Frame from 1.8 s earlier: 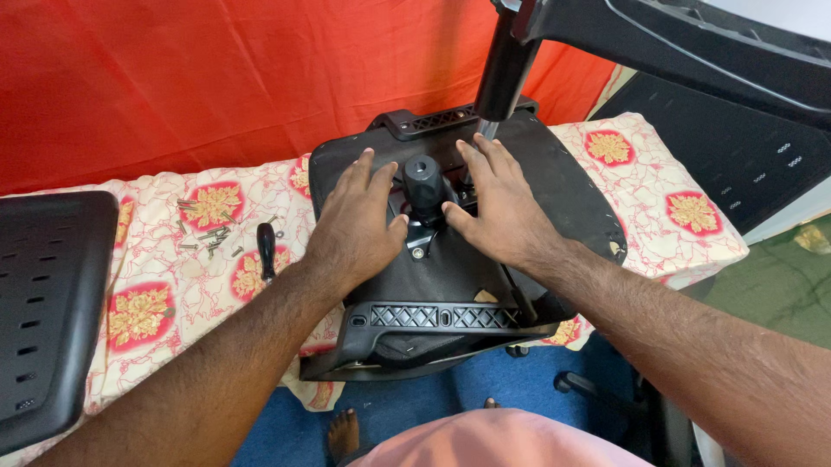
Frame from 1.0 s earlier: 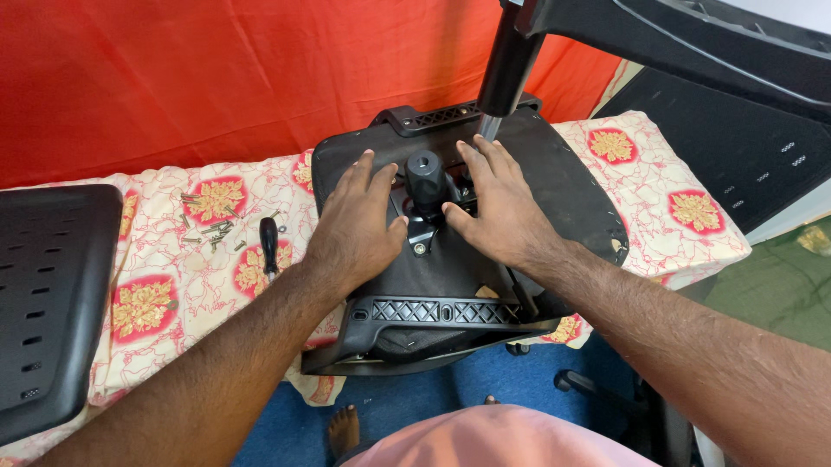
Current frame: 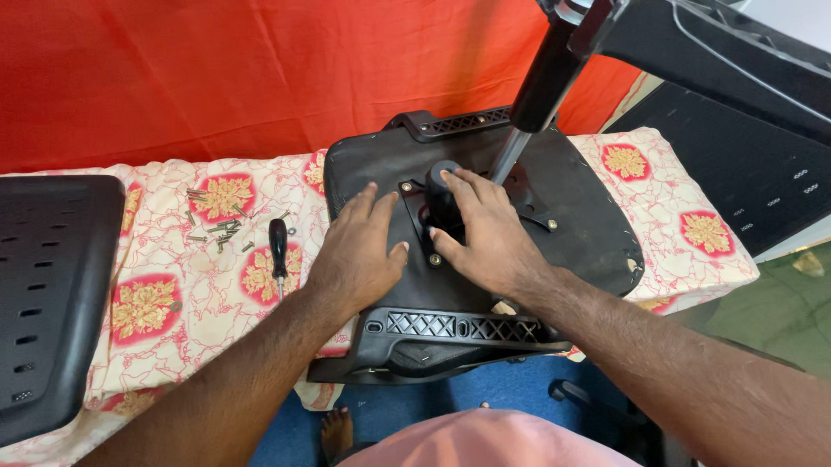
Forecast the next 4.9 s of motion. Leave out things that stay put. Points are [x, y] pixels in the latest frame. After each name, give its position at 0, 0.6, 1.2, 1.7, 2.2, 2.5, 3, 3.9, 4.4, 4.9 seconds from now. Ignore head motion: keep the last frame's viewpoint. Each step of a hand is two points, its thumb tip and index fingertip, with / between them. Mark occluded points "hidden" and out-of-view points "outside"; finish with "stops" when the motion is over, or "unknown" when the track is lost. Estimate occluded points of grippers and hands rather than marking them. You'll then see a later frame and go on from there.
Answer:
black plastic armrest: [448, 339] [448, 339] [448, 339] [463, 331] [464, 326] [476, 349] [453, 426] outside [114, 328] outside
left hand: [406, 246]/[391, 185] [373, 275]/[362, 275] [332, 292]/[326, 274] [382, 336]/[373, 295] [396, 355]/[368, 300] [423, 395]/[387, 335] [394, 405]/[359, 415] outside [119, 437]/[119, 447] [11, 397]/[31, 393]
right hand: [436, 238]/[450, 171] [396, 271]/[411, 272] [401, 310]/[416, 285] [497, 340]/[509, 340] [546, 338]/[550, 326] [578, 329]/[571, 336] [555, 397]/[539, 415] [369, 427]/[329, 375] [188, 334]/[195, 334] [33, 315]/[46, 325]

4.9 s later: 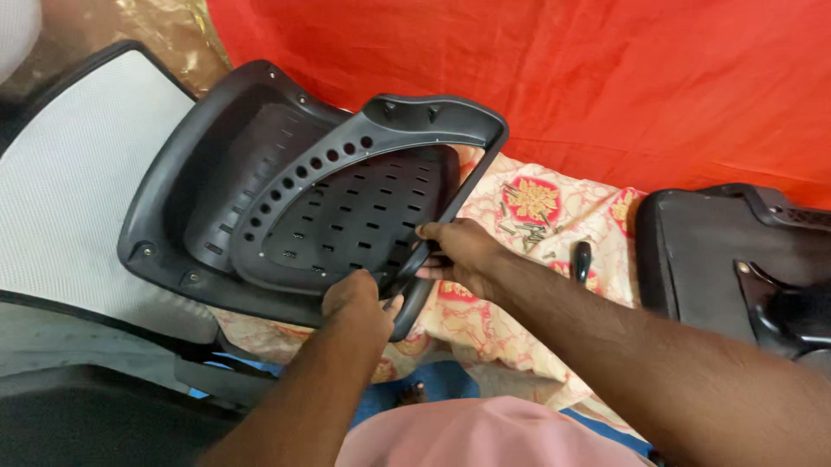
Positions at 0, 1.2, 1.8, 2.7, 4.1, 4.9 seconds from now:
black plastic armrest: [364, 201] [363, 137] stops
black office chair seat with gas lift and base: [766, 292] [766, 292] [766, 292] outside outside hidden
left hand: [362, 273]/[364, 275] [539, 304]/[532, 301] [689, 396]/[663, 376] [663, 338]/[620, 318] [701, 294]/[682, 276] [550, 271]/[548, 285]
right hand: [420, 229]/[417, 239] [560, 295]/[587, 272] [786, 418]/outside outside outside unknown

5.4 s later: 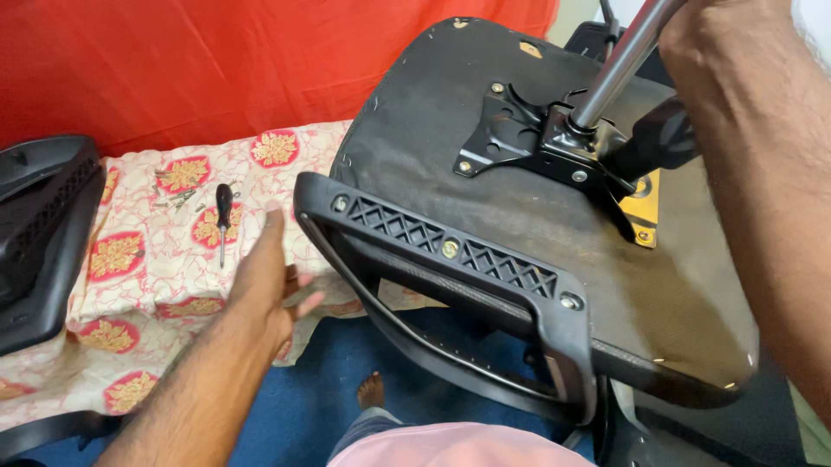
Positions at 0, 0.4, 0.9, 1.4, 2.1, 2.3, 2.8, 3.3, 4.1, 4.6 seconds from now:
black office chair seat with gas lift and base: hidden [529, 179] [551, 138] [541, 122] [537, 124] [533, 169] [541, 158] [543, 159] [540, 155] [518, 158]
black-handled screwdriver: [223, 221] [223, 221] [223, 221] [223, 221] [223, 221] [223, 221] [223, 221] [223, 221] [223, 221] [292, 197]
left hand: [276, 198]/[296, 236] [360, 229]/[381, 252] [374, 219]/[385, 244] [379, 234]/[389, 254] [378, 243]/[383, 269] [392, 237]/[374, 274] [410, 223]/[367, 250] [410, 222]/[372, 244] [421, 228]/[381, 249] [310, 224]/[283, 222]

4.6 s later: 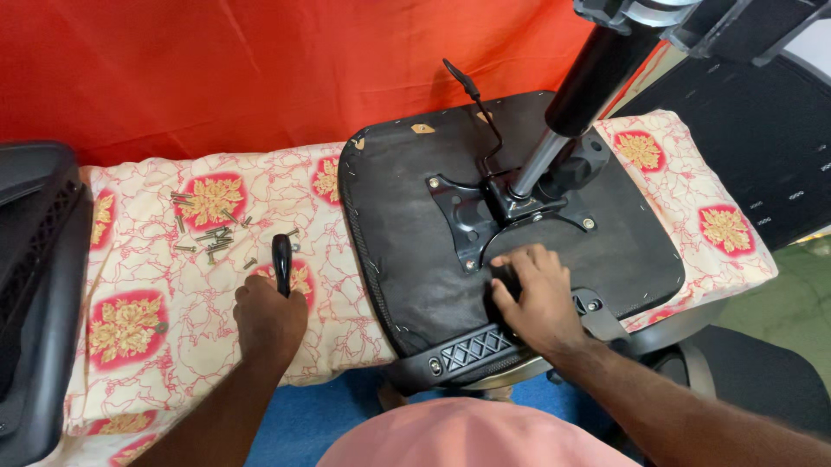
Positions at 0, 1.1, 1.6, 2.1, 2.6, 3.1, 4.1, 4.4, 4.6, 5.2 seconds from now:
black-handled screwdriver: [283, 285] [470, 223] [512, 228] [501, 218] [503, 223] [500, 223] [504, 232] [502, 229] [490, 238] [487, 235]
left hand: [298, 292]/[270, 289] [467, 240]/[470, 223] [499, 247]/[502, 227] [490, 243]/[498, 226] [495, 246]/[508, 230] [492, 247]/[507, 232] [489, 251]/[504, 237] [494, 251]/[504, 235] [504, 231]/[528, 207] [499, 228]/[517, 195]
right hand: [497, 286]/[500, 262] [500, 181]/[504, 149] [522, 216]/[532, 186] [507, 206]/[516, 176] [518, 210]/[539, 190] [514, 214]/[537, 195] [509, 213]/[545, 209] [506, 208]/[536, 206] [510, 211]/[533, 207] [506, 208]/[505, 189]

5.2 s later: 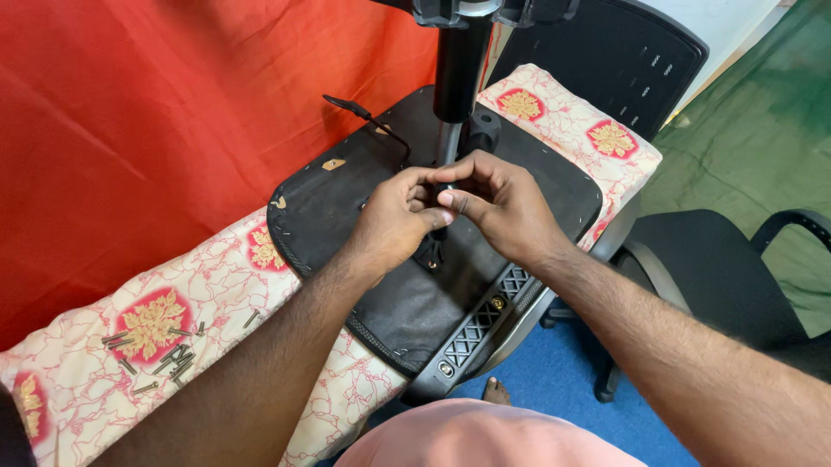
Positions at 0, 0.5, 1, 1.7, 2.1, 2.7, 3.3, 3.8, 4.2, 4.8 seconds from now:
black-handled screwdriver: [440, 227] [439, 224] [437, 218] [433, 210] [431, 210] [436, 214] [436, 218] [428, 221] [435, 215] [437, 217]
left hand: [447, 216]/[449, 181] [443, 216]/[448, 188] [443, 202]/[448, 176] [443, 200]/[444, 177] [443, 201]/[436, 187] [438, 200]/[443, 178] [447, 202]/[450, 182] stops
right hand: [444, 196]/[437, 181] [434, 193]/[442, 180] [444, 183]/[433, 165] [439, 175]/[430, 163] [438, 171]/[427, 166] [437, 170]/[417, 177] [439, 170]/[420, 178] [438, 175]/[430, 175] [442, 159]/[427, 169] [444, 162]/[429, 172]

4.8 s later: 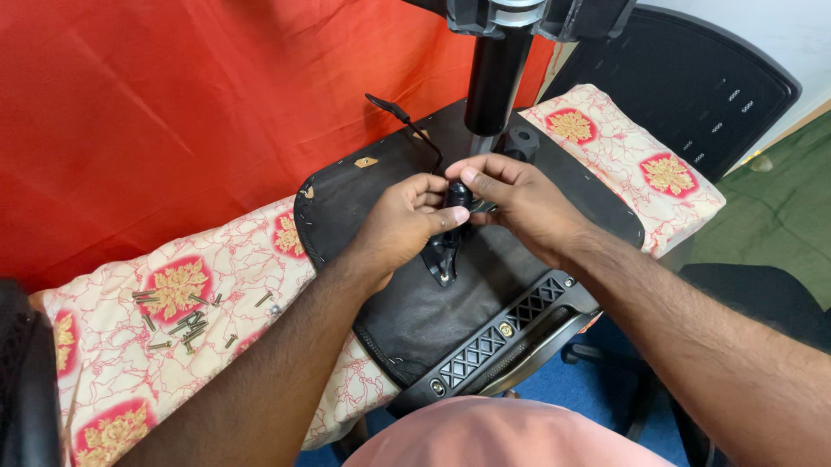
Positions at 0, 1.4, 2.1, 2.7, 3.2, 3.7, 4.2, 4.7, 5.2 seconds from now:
right hand: [468, 172]/[452, 179] [462, 174]/[456, 173] [462, 171]/[447, 174] [462, 181]/[449, 165] [458, 182]/[446, 167] [461, 176]/[453, 171] [458, 185]/[450, 175] stops

